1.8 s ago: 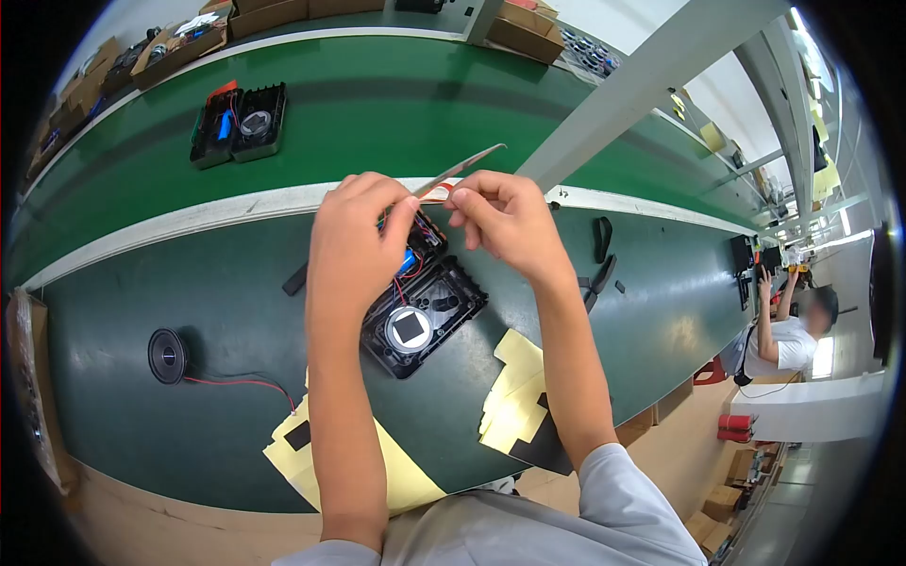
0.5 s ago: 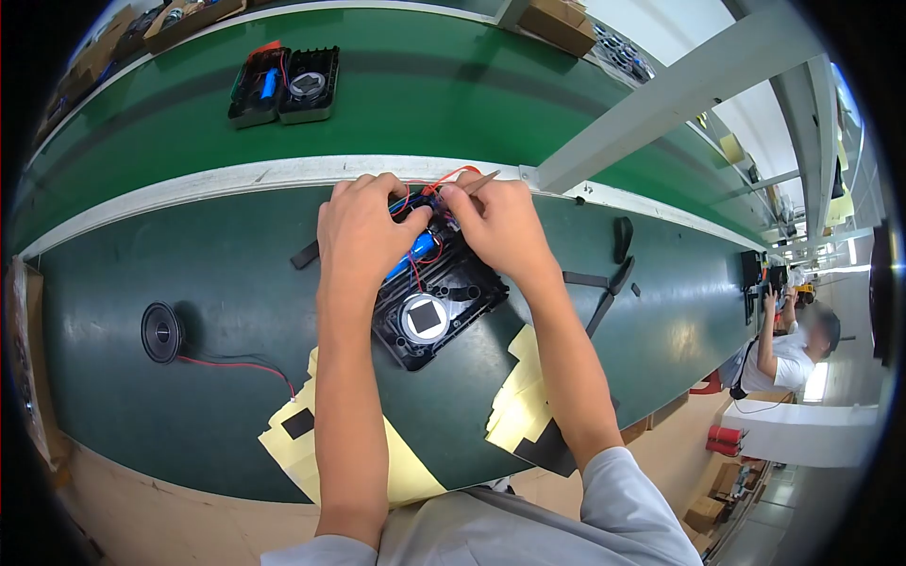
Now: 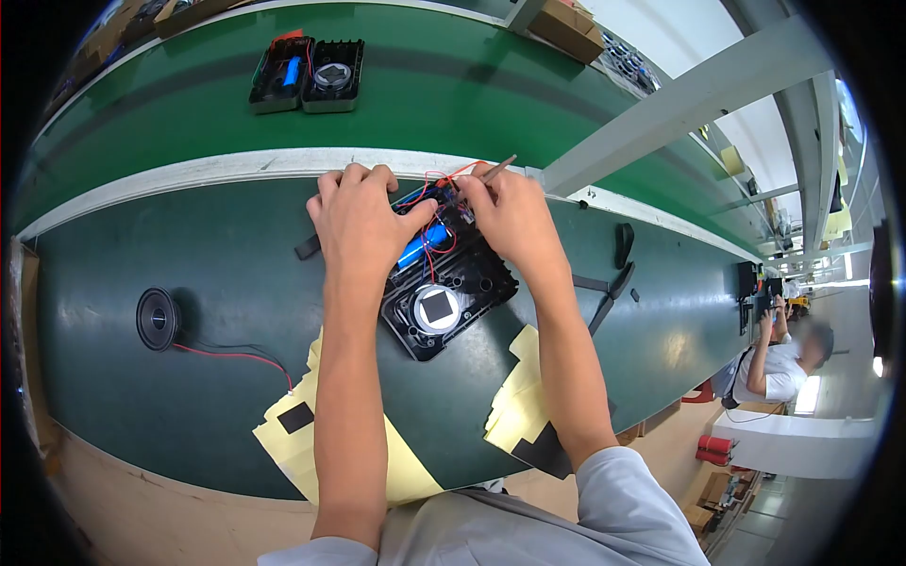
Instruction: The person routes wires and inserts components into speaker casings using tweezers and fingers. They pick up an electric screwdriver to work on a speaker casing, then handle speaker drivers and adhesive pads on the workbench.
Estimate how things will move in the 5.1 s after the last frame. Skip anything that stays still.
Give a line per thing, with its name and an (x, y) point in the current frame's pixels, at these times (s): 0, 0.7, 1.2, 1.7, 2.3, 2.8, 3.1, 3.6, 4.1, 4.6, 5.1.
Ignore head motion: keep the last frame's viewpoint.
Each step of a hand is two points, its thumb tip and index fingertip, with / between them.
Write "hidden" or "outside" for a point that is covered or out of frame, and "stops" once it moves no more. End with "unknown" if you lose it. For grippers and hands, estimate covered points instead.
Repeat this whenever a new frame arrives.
metal tweezers: (494, 171) (506, 157) (494, 174) (492, 177) (500, 177) (499, 171) (491, 180) (488, 189) (490, 198) (485, 195) (483, 190)
open black speaker casing with blue battery: (435, 266) (452, 263) (449, 263) (448, 263) (448, 263) (448, 261) (447, 263) (446, 263) (454, 264) (456, 263) (448, 264)
left hand: (421, 209)/(388, 189) (433, 183)/(432, 170) (442, 190)/(440, 179) (436, 194)/(442, 174) (433, 194)/(445, 171) (434, 195)/(443, 172) (432, 195)/(443, 167) (440, 194)/(442, 180) (445, 187)/(444, 177) (439, 194)/(446, 183) (431, 195)/(438, 181)
right hand: (465, 180)/(469, 187) (498, 164)/(493, 170) (505, 170)/(502, 181) (495, 180)/(500, 175) (503, 178)/(505, 172) (504, 175)/(507, 170) (497, 180)/(498, 180) (493, 188)/(493, 185) (497, 198)/(492, 194) (496, 198)/(490, 196) (505, 195)/(501, 198)

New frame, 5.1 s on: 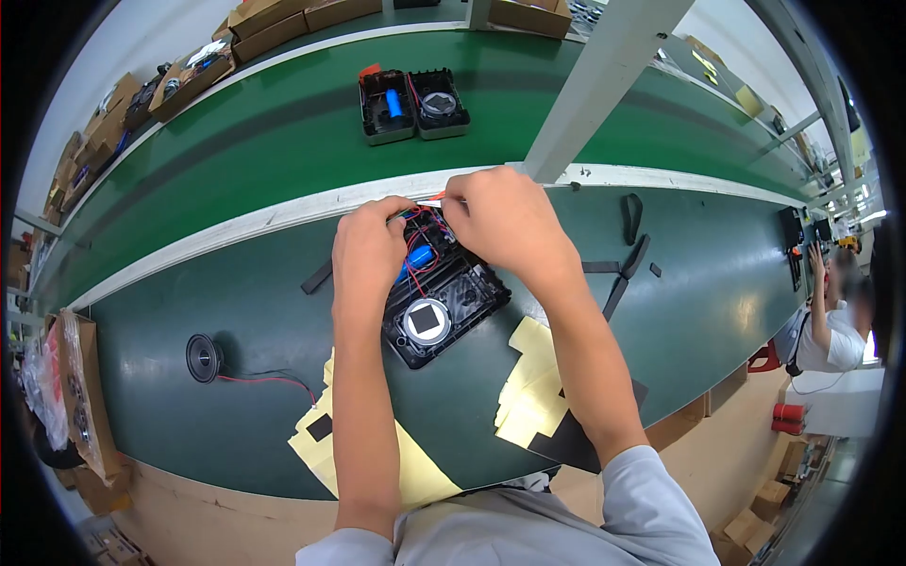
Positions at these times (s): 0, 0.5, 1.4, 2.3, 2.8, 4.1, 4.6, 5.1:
metal tweezers: (439, 204) (436, 206) hidden (442, 191) (444, 190) (495, 152) (521, 127) (592, 114)
open black speaker casing with blue battery: (430, 277) (428, 279) (427, 281) (426, 282) (425, 280) (436, 285) (446, 297) (447, 299)
left hand: (399, 218)/(405, 204) (401, 214)/(407, 200) (402, 221)/(401, 212) (401, 216)/(400, 209) (401, 218)/(400, 208) (397, 242)/(408, 225) (419, 224)/(408, 220) (412, 338)/(402, 321)
right hand: (458, 204)/(461, 206) (449, 208)/(455, 207) (434, 199)/(432, 197) (444, 198)/(441, 193) (442, 194)/(439, 191) (502, 152)/(510, 148) (530, 121)/(535, 118) (602, 117)/(601, 118)

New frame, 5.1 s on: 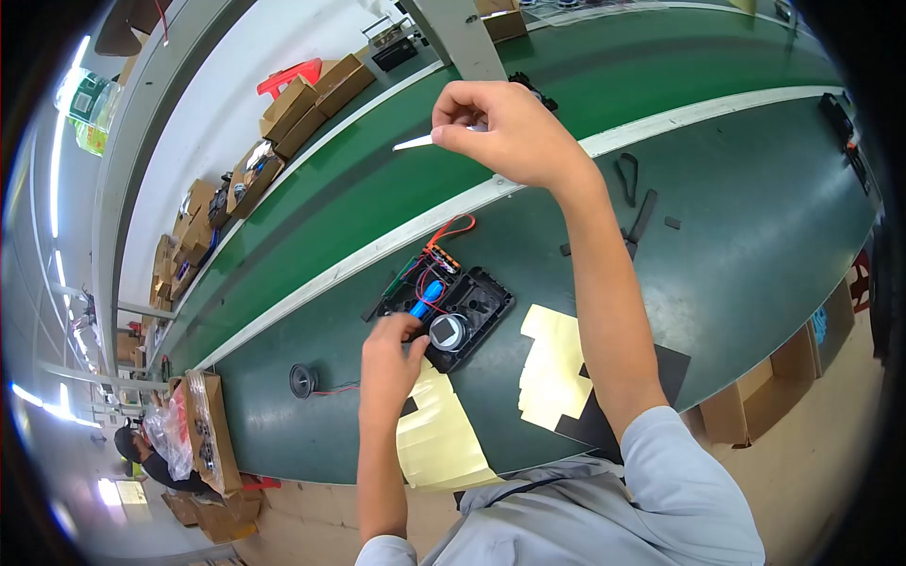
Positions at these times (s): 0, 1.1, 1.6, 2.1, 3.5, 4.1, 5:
metal tweezers: (436, 137) (659, 62) (668, 56) (677, 43) (656, 13) (534, 136) (443, 240)
open black speaker casing with blue battery: (442, 306) (349, 226) (377, 194) stops
open black speaker casing with blue battery: (529, 91) (529, 91) (529, 91) (550, 96) (467, 296) (475, 294) (466, 292)
left hand: (425, 340)/(414, 329) (325, 257)/(329, 256) (394, 150)/(390, 141) (526, 79)/(541, 76) (438, 277)/(446, 274) (433, 287)/(454, 280) (414, 268)/(414, 270)
right hand: (441, 136)/(452, 132) (664, 71)/(656, 77) (673, 67)/(660, 74) (686, 55)/(672, 60) (670, 20)/(635, 18) (619, 6)/(609, 23) (452, 230)/(461, 226)

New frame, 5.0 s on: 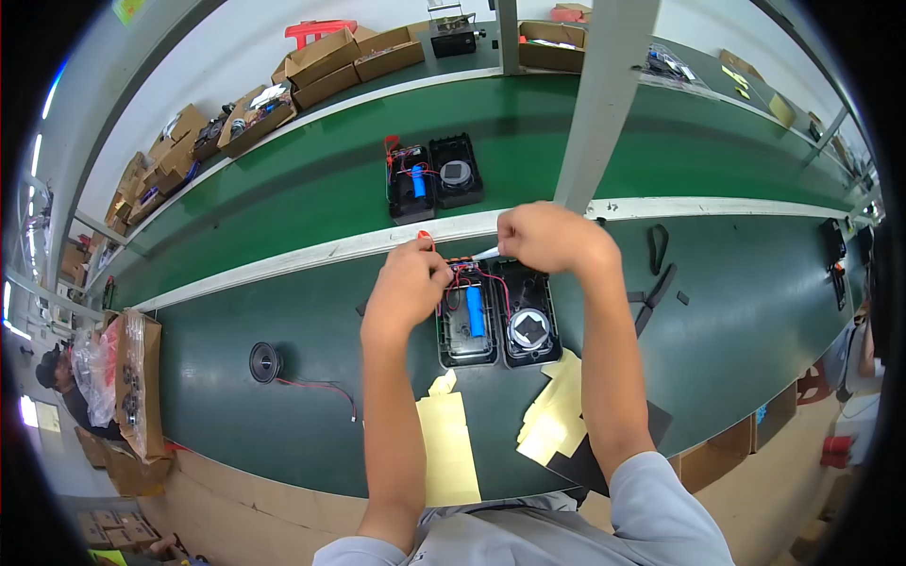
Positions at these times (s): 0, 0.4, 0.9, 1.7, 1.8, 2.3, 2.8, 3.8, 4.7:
metal tweezers: (491, 253) (513, 235) (509, 249) (501, 275) (498, 263) (480, 243) hidden hidden (480, 244)
open black speaker casing with blue battery: (495, 313) (486, 302) (471, 310) (480, 318) (480, 316) (478, 305) (501, 315) (515, 327) (493, 310)
left hand: (447, 273)/(443, 274) (461, 272)/(452, 286) (465, 257)/(462, 255) (469, 262)/(464, 259) (470, 261)/(464, 259) (480, 278)/(472, 280) (496, 253)/(485, 242) (508, 259)/(492, 245) (483, 272)/(476, 281)
right hand: (507, 246)/(512, 244) (512, 233)/(529, 249) (475, 294)/(483, 291) (510, 272)/(517, 275) (506, 258)/(524, 265) (487, 274)/(470, 249) (488, 265)/(475, 252) (487, 272)/(496, 269) (491, 272)/(490, 267)

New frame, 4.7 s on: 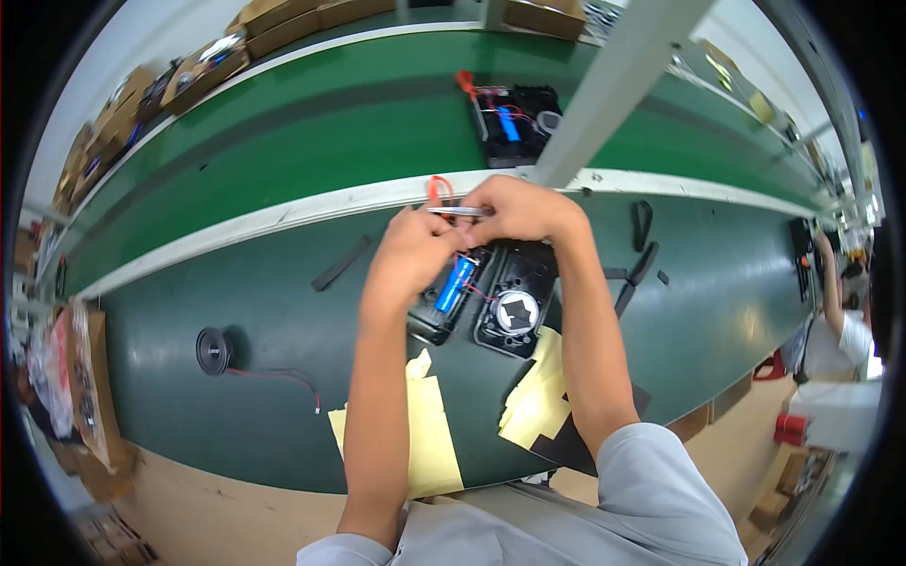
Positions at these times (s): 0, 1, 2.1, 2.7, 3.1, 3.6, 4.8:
metal tweezers: (459, 211) (484, 165) hidden hidden hidden (464, 408) hidden
left hand: (461, 243)/(451, 252) (468, 241)/(457, 246) (460, 238)/(459, 242) (489, 242)/(491, 241) (500, 240)/(505, 238) (486, 237)/(477, 231) (268, 261)/(283, 252)
right hand: (470, 244)/(469, 237) (483, 183)/(478, 196) (473, 144)/(458, 132) unknown

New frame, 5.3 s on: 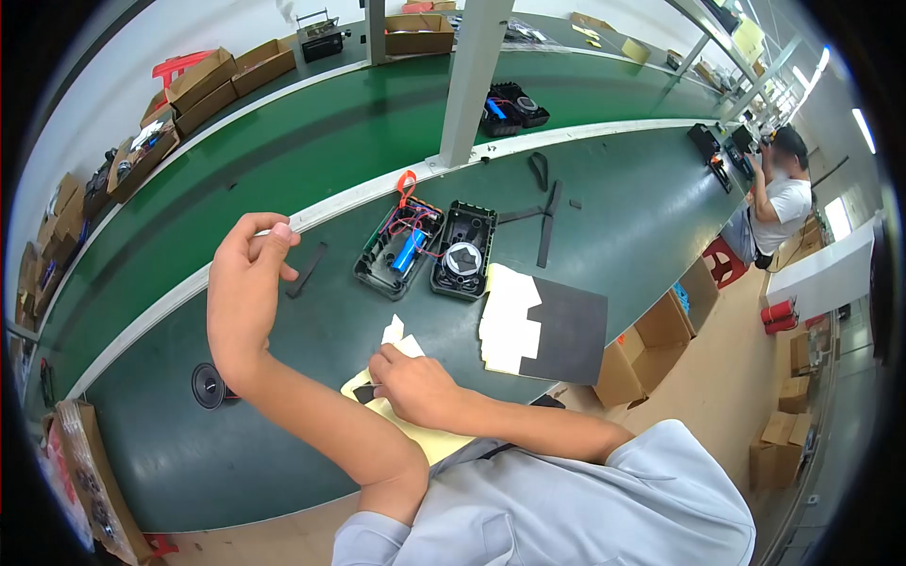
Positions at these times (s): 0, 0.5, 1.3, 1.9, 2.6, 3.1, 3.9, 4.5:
metal tweezers: hidden (409, 361) (554, 254) (475, 196) (472, 206) (476, 207) (474, 204) (477, 213)
left hand: (289, 222)/(289, 228) (316, 215)/(311, 219) (349, 213)/(339, 216) (392, 214)/(368, 194) (437, 249)/(404, 186) (437, 248)/(408, 190) stops
right hand: (379, 390)/(385, 376) (406, 371)/(402, 364) (548, 257)/(550, 257) (473, 195)/(477, 196) (472, 206)/(476, 201) (475, 208)/(478, 203) (476, 204)/(478, 199) (479, 212)/(482, 208)

